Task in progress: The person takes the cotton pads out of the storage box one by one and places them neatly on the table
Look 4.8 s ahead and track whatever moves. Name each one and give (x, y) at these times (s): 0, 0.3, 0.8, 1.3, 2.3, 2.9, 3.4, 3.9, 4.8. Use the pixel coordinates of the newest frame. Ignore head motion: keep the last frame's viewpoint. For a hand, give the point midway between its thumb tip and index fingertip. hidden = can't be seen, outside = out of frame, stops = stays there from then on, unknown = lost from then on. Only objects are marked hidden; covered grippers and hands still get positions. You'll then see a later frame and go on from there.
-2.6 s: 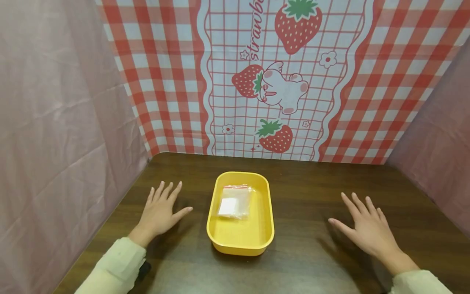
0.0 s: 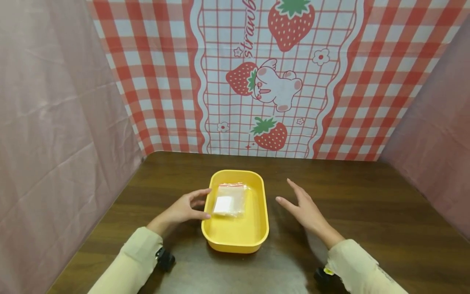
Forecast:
cotton pad in clear zip bag: (229, 200) (229, 200) (229, 200) (229, 200) (229, 200) (229, 200) (225, 199) (225, 198) (228, 187)

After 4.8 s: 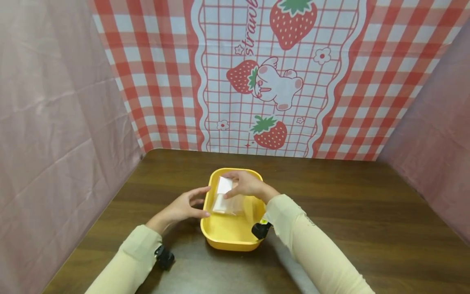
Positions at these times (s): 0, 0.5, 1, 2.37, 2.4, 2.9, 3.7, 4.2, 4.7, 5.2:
cotton pad in clear zip bag: (228, 186) (236, 180) (250, 179) (281, 191) (281, 191) (282, 198) stops
right hand: (227, 186) (235, 180) (247, 178) (281, 191) (282, 191) (283, 199) (282, 202) (281, 192) (275, 183) (268, 174)

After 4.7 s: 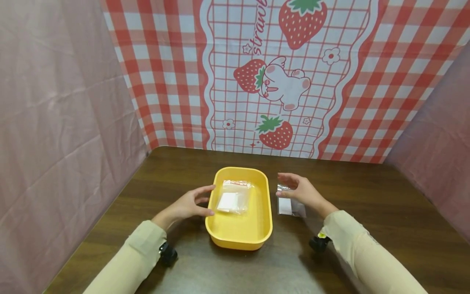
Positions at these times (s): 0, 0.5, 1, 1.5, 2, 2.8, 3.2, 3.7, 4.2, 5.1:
cotton pad in clear zip bag: (234, 197) (234, 197) (234, 197) (234, 197) (234, 197) (234, 197) (229, 198) (228, 196) (229, 190) (235, 186)
right hand: (280, 183) (274, 175) (261, 171) (248, 169) (238, 170) (229, 191) (230, 200) (230, 198) (230, 191) (234, 185)

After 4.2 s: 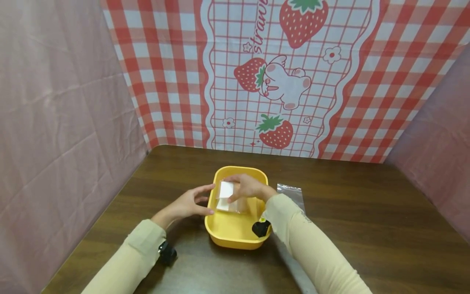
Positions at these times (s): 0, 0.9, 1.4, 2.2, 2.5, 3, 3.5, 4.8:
cotton pad in clear zip bag: (229, 189) (234, 185) (244, 186) (258, 195) (266, 197) (283, 200) (300, 201) (324, 205)
right hand: (230, 190) (234, 184) (242, 185) (256, 196) (263, 196) (281, 200) (299, 201) (324, 206)

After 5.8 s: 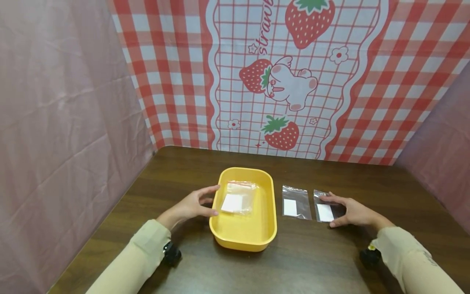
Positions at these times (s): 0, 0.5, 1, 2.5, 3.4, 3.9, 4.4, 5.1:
right hand: (327, 210) (329, 200) (322, 194) (284, 178) (255, 172) (244, 170) (236, 173) (232, 193)

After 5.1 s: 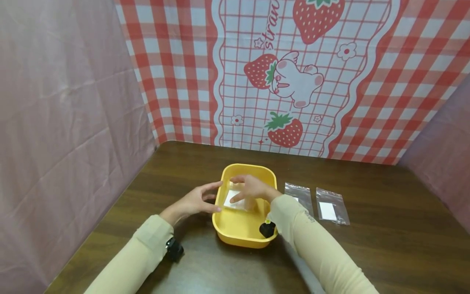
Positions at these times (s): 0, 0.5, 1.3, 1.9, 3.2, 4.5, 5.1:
cotton pad in clear zip bag: (236, 198) (236, 196) (238, 185) (247, 179) (286, 186) (347, 205) (361, 211)
right hand: (235, 190) (237, 198) (239, 186) (247, 180) (285, 186) (344, 206) (359, 211)

